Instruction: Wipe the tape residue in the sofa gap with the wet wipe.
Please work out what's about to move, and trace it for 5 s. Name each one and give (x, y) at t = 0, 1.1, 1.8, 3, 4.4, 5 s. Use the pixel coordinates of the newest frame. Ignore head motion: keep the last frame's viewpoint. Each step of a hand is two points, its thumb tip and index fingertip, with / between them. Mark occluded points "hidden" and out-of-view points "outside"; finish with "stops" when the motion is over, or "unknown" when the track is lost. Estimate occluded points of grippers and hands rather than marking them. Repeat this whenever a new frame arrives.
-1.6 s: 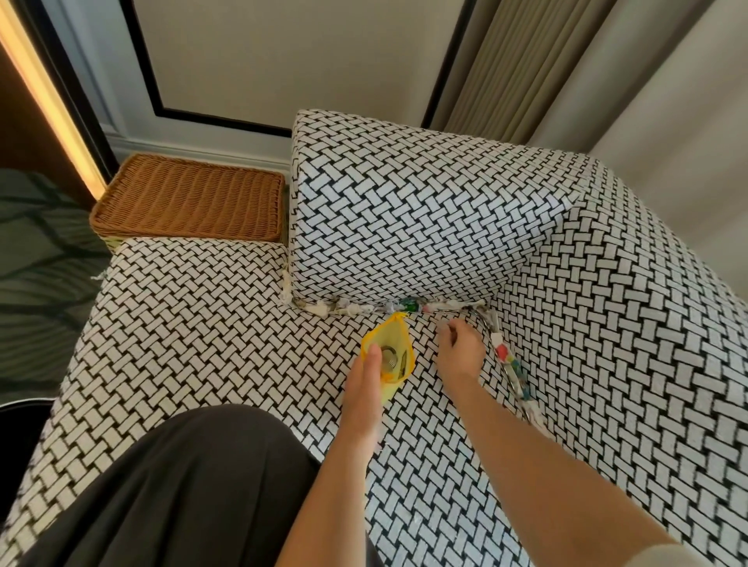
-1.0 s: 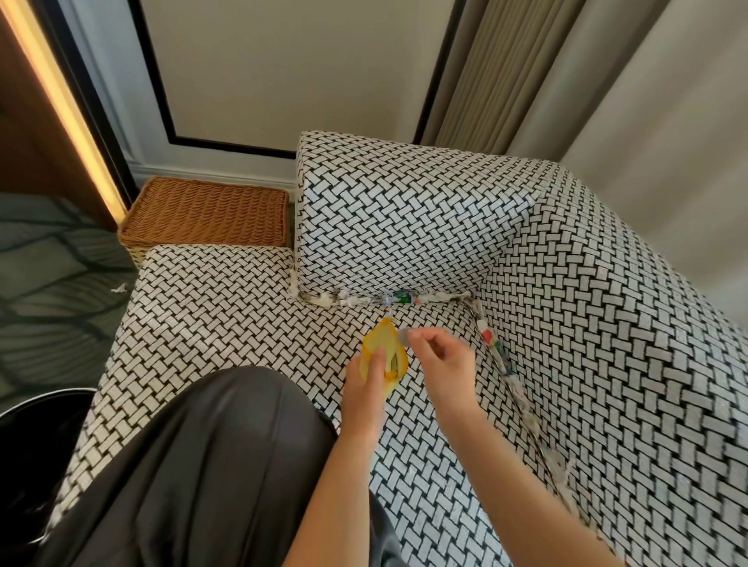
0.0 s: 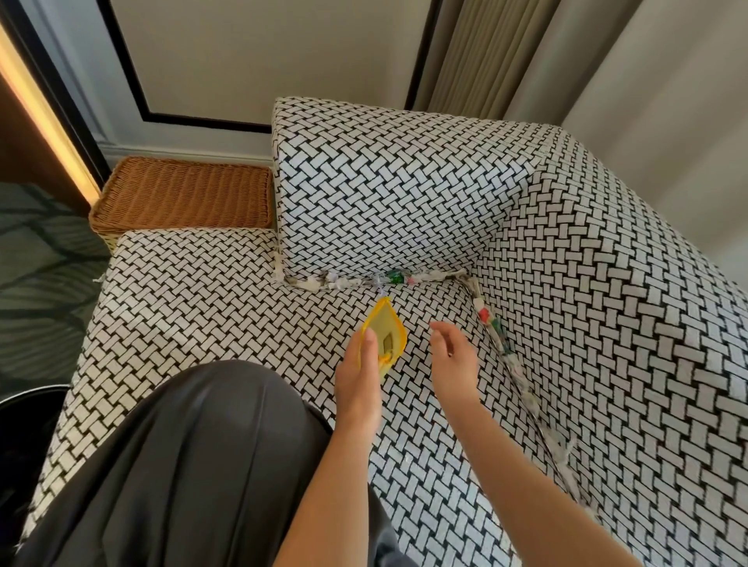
yellow zip pouch: (385, 336) (378, 318) (373, 321) (393, 364) (402, 324) (395, 317)
left hand: (367, 326)/(367, 324) (372, 314)/(372, 308) (369, 316)/(368, 311) (393, 353)/(393, 364) (402, 316)/(401, 322) (393, 317)/(400, 316)
right hand: (437, 333)/(429, 324) (424, 276)/(437, 286) (428, 276)/(434, 285) (412, 347)/(412, 363) (453, 290)/(474, 286) (453, 284)/(459, 288)

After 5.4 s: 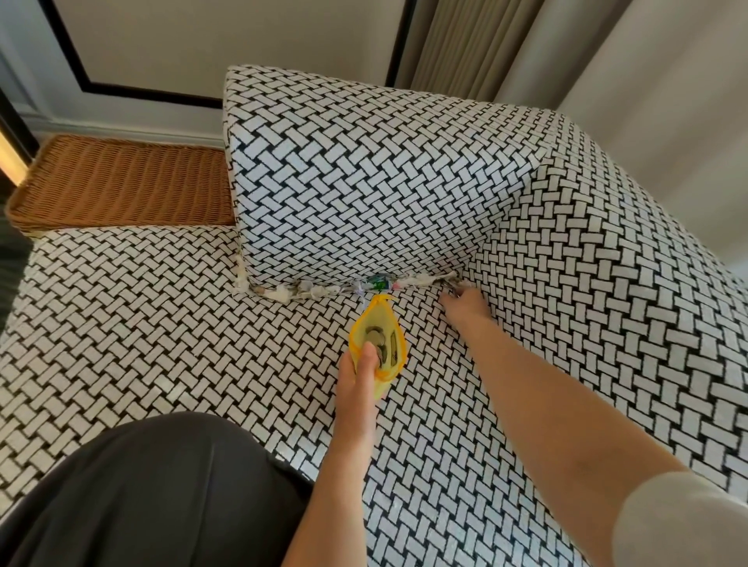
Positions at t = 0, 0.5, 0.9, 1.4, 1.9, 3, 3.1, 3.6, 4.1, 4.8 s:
yellow zip pouch: (379, 343) (379, 342) (379, 343) (386, 379) (392, 394) (382, 353) (381, 353) (381, 375) (391, 409) (393, 396)
silver coin: hidden hidden hidden hidden hidden hidden hidden (419, 365) (406, 391) hidden
left hand: (376, 345)/(384, 338) (376, 347)/(386, 340) (377, 346)/(384, 339) (384, 374)/(386, 381) (401, 392)/(394, 389) (376, 352)/(385, 345) (375, 345)/(388, 347) (380, 364)/(391, 372) (384, 402)/(382, 409) (375, 394)/(381, 390)
right hand: (445, 293)/(451, 292) (446, 296)/(456, 305) (453, 306)/(450, 307) (443, 358)/(438, 383) (424, 365)/(406, 384) (433, 283)/(441, 289) (440, 285)/(445, 289) (424, 359)/(414, 379) (412, 385)/(400, 401) (452, 376)/(460, 353)

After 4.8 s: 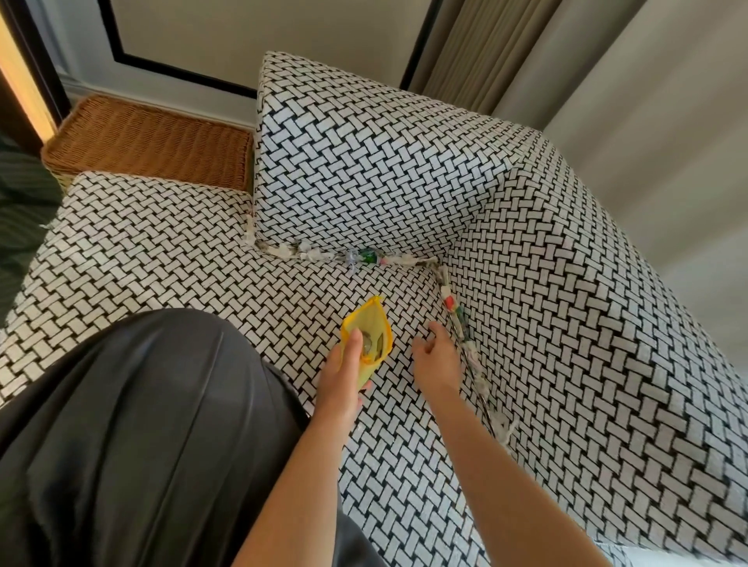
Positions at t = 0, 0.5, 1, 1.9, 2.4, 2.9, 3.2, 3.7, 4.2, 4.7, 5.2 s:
yellow zip pouch: (368, 337) (368, 330) (368, 330) (371, 331) (367, 326) (366, 326) (366, 327) (365, 323) (367, 322) (368, 327) (385, 356)
silver coin: hidden hidden hidden hidden hidden hidden hidden hidden hidden (400, 325) (395, 341)
left hand: (353, 329)/(359, 335) (360, 322)/(366, 323) (360, 323)/(366, 323) (362, 324)/(371, 326) (363, 323)/(371, 321) (363, 322)/(371, 321) (362, 322)/(370, 320) (359, 321)/(370, 320) (361, 320)/(372, 318) (368, 322)/(375, 321) (399, 339)/(394, 350)
right hand: (421, 337)/(430, 321) (431, 300)/(438, 303) (442, 303)/(440, 302) (411, 311)/(415, 294) (437, 300)/(440, 293) (438, 300)/(443, 281) (441, 298)/(442, 284) (441, 297)/(440, 290) (441, 285)/(438, 285) (402, 322)/(395, 334) (399, 341)/(390, 350)

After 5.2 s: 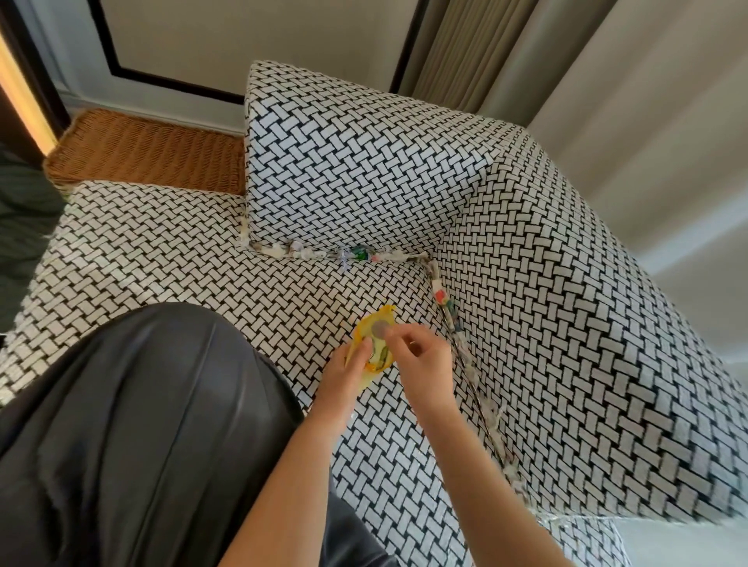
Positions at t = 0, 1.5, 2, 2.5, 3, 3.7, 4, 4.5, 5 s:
yellow zip pouch: (373, 344) (370, 335) (372, 335) (371, 336) (371, 335) (371, 334) (373, 335) (385, 363) (387, 398)
left hand: (383, 325)/(383, 340) (362, 329)/(370, 331) (366, 328)/(374, 330) (364, 329)/(372, 332) (363, 328)/(374, 331) (366, 331)/(377, 333) (365, 329)/(375, 331) (375, 354)/(381, 367) (387, 388)/(375, 399)
right hand: (385, 330)/(377, 338) (445, 322)/(443, 323) (415, 310)/(407, 325) (425, 327)/(438, 315) (429, 312)/(433, 319) (431, 317)/(438, 312) (436, 323)/(438, 317) (442, 370)/(431, 381) (447, 385)/(439, 410)

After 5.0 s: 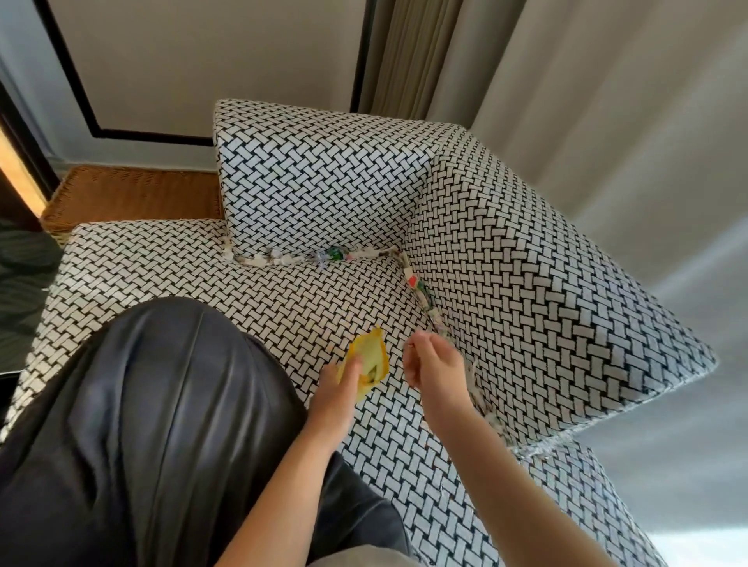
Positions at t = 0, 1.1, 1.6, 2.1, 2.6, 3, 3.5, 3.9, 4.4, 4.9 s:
yellow zip pouch: (366, 361) (363, 350) (364, 347) (365, 345) (365, 348) (367, 350) (369, 352) stops
left hand: (362, 350)/(358, 366) (346, 340)/(355, 346) (349, 339)/(358, 347) (352, 338)/(357, 346) (354, 340)/(357, 347) (352, 341)/(355, 348) (355, 342)/(357, 351) (358, 345)/(363, 354) stops
right hand: (412, 337)/(405, 355) (426, 324)/(431, 322) (431, 320)/(430, 321) (430, 324)/(431, 325) (428, 329)/(435, 325) (431, 330)/(435, 332) (419, 325)/(408, 333) (387, 338)/(369, 331) (430, 353)/(436, 339) (431, 341)/(429, 334)

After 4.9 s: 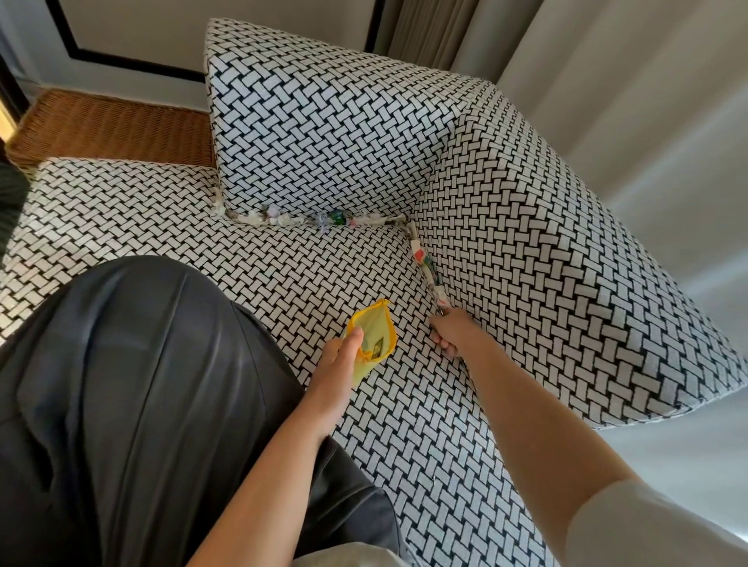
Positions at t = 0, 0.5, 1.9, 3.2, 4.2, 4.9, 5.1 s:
right hand: (435, 322)/(433, 313) (433, 318)/(433, 312) (399, 311)/(396, 327) (449, 340)/(451, 339) (438, 342)/(433, 337) (456, 352)/(456, 345) (455, 355)/(454, 340)

